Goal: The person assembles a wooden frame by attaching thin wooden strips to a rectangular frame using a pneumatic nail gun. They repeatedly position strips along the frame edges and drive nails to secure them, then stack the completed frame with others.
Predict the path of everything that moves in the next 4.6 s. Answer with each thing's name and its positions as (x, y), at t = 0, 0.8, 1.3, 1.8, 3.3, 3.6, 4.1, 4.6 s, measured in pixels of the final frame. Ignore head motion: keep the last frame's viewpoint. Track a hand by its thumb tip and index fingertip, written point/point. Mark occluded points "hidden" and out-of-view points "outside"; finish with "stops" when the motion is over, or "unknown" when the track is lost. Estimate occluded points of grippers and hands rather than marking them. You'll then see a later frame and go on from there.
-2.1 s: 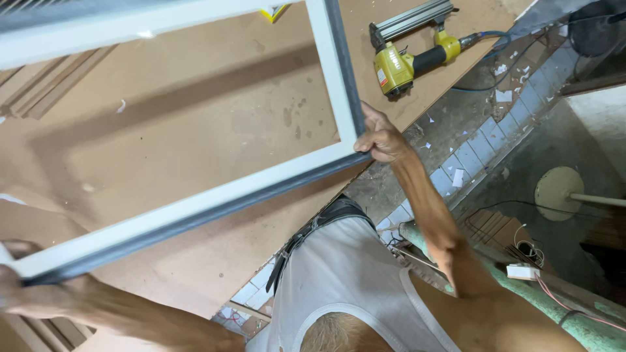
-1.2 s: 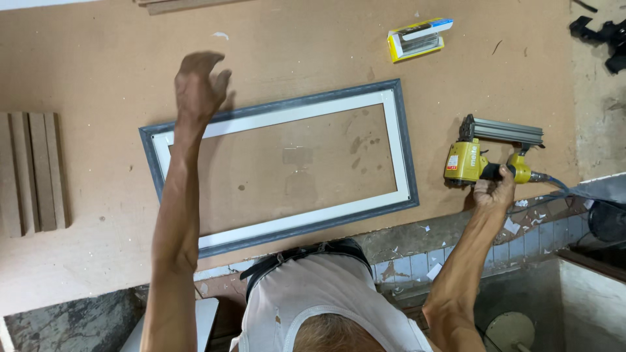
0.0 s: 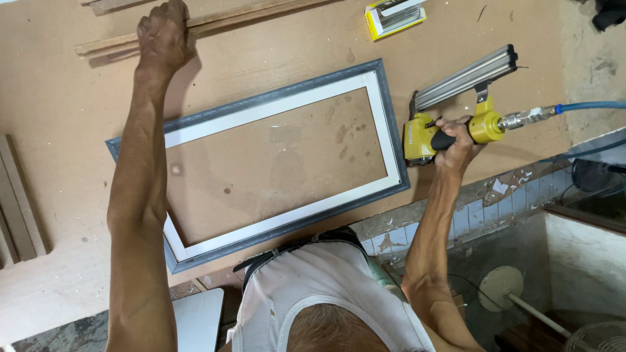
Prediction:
yellow pneumatic nail gun: (455, 122) (448, 123) (448, 126) (446, 124) (378, 115) (352, 125) (293, 138) (284, 153)
long thin wooden strip: (210, 24) (239, 92) (249, 116) (251, 112) (239, 120) (232, 121) stops
left hand: (181, 27)/(183, 18) (234, 94)/(231, 91) (256, 115)/(257, 109) (268, 110)/(268, 103) (299, 104)/(301, 98) (299, 104)/(299, 100) (260, 110)/(264, 109) (254, 114)/(253, 110)
right hand: (452, 126)/(462, 119) (445, 128)/(456, 125) (446, 128)/(458, 124) (450, 131)/(456, 131) (394, 128)/(398, 132) (369, 142)/(375, 135) (325, 148)/(329, 139) (312, 157)/(317, 149)

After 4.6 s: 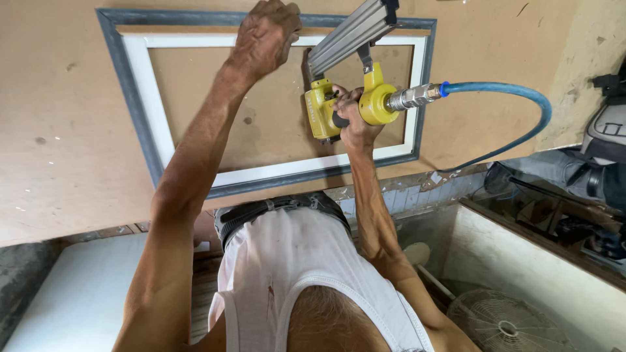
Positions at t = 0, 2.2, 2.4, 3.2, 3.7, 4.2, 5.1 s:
yellow pneumatic nail gun: (352, 88) (286, 61) (275, 66) (265, 53) (202, 21) (205, 18) (209, 103)
long thin wooden strip: (274, 30) (274, 17) stops
short thin wooden strip: hidden hidden (67, 118) (143, 102) (151, 99) (157, 99) (170, 115)
left hand: (290, 35)/(290, 30) (15, 115)/outside (63, 125)/(41, 116) (151, 111)/(143, 104) (159, 110)/(151, 105) (160, 110)/(154, 104) (174, 141)/(161, 137)
right hand: (346, 104)/(355, 96) (289, 75)/(293, 65) (280, 77)/(283, 71) (278, 69)/(277, 63) (222, 37)/(229, 37) (225, 28)/(226, 25) (233, 113)/(232, 111)

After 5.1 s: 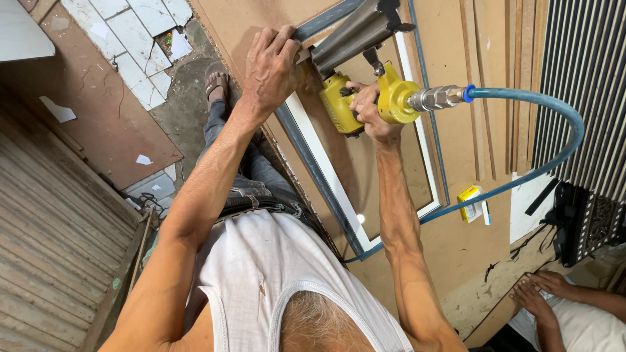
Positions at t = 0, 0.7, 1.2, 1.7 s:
gray and white rectangular picture frame: (354, 122) (358, 114) (385, 32) hidden
yellow pneumatic nail gun: (364, 83) (396, 199) (389, 282) (387, 280)
long thin wooden strip: (421, 108) (420, 111) (442, 104) hidden
short thin wooden strip: (318, 49) (332, 12) hidden hidden
left hand: (290, 58)/(292, 45) (287, 26)/(297, 6) outside unknown
right hand: (362, 105)/(367, 104) (384, 214)/(397, 210) (384, 283)/(391, 289) (381, 281)/(390, 286)

